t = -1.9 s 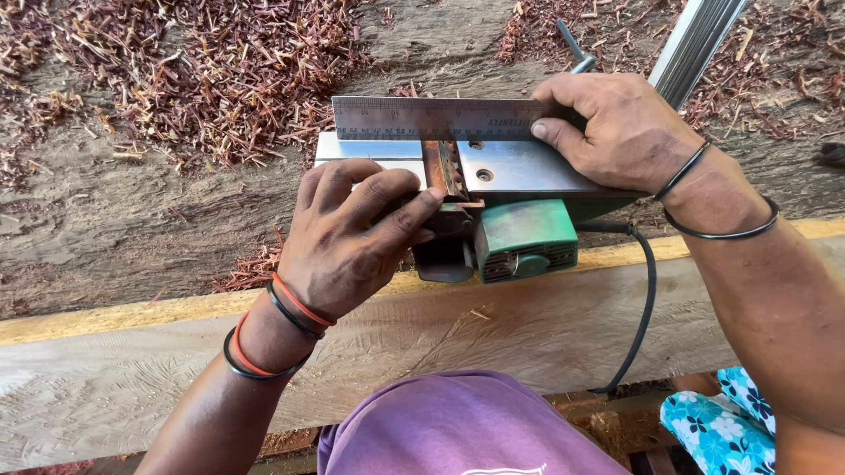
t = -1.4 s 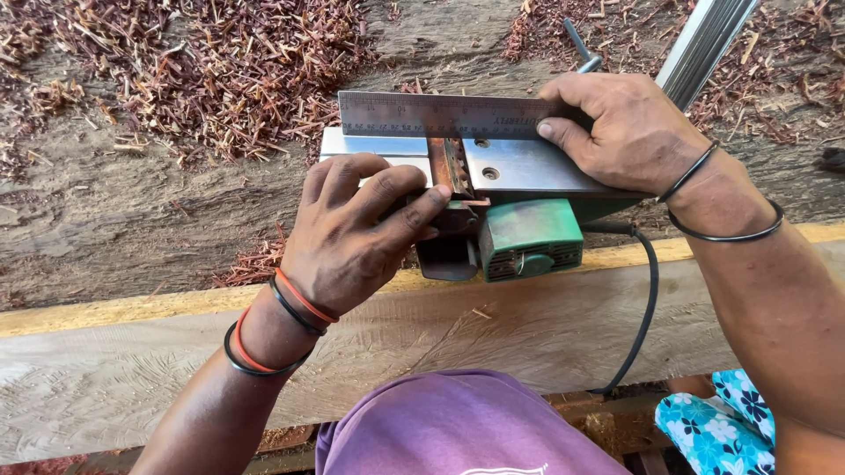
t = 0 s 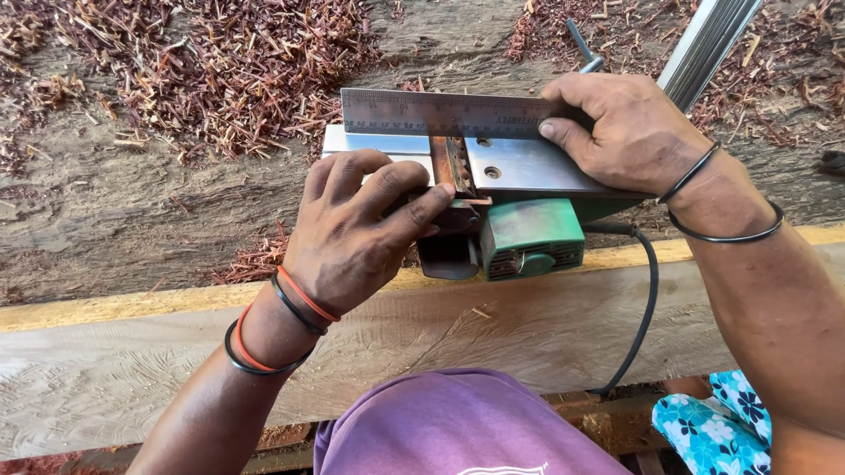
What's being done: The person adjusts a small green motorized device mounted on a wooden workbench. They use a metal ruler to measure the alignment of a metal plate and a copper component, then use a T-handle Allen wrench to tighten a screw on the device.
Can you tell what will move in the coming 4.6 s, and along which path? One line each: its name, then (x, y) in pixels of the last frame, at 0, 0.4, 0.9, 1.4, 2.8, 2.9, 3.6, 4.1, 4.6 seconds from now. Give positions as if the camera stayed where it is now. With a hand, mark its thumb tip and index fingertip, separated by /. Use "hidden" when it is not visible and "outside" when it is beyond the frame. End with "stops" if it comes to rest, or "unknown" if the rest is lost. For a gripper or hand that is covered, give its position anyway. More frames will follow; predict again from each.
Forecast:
metal try square ruler: (515, 117) (513, 116) (515, 116) (515, 118) (526, 134) (524, 136) stops
left hand: (427, 225)/(450, 192) (430, 227)/(449, 191) (428, 228)/(449, 189) (427, 230)/(449, 190) (411, 223)/(443, 186) (409, 225)/(443, 183) (415, 221)/(445, 178) stops
right hand: (544, 132)/(545, 108) (544, 131)/(545, 107) (545, 130)/(545, 106) (544, 131)/(545, 107) (564, 149)/(561, 126) (563, 154)/(563, 128) stops

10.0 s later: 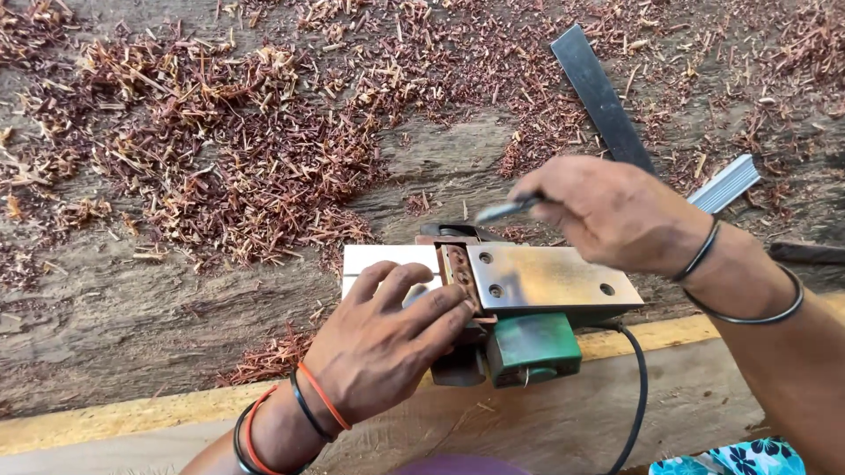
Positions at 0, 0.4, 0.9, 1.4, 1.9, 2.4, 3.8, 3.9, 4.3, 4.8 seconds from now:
T-handle wrench: (518, 205) (486, 232) (490, 234) (486, 232) (483, 233) (485, 230) (495, 277) stops
right hand: (540, 207)/(531, 192) (513, 229)/(491, 218) (490, 220)/(488, 221) (484, 211)/(503, 218) (482, 203)/(504, 217) (488, 211)/(497, 209) (500, 272)/(499, 259) (514, 272)/(502, 261) (501, 265)/(507, 252) (500, 256)/(504, 252)

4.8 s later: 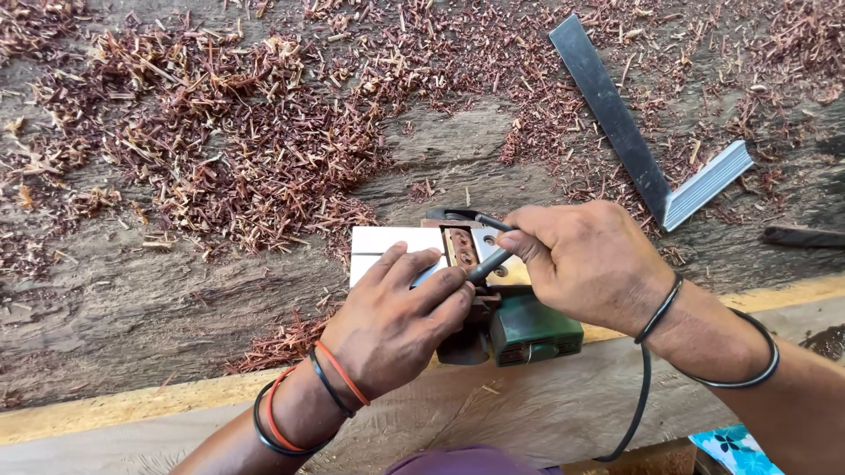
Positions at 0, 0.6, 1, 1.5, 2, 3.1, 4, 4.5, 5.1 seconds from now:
T-handle wrench: (498, 256) (501, 251) (489, 217) (487, 218) (489, 211) (490, 232) (490, 235) (483, 234) (482, 234)
right hand: (505, 237)/(508, 234) (513, 242)/(513, 230) (511, 208)/(496, 194) (509, 212)/(488, 203) (510, 211)/(492, 197) (506, 209)/(486, 223) (476, 236)/(503, 217) (466, 223)/(508, 212) (469, 206)/(502, 209)

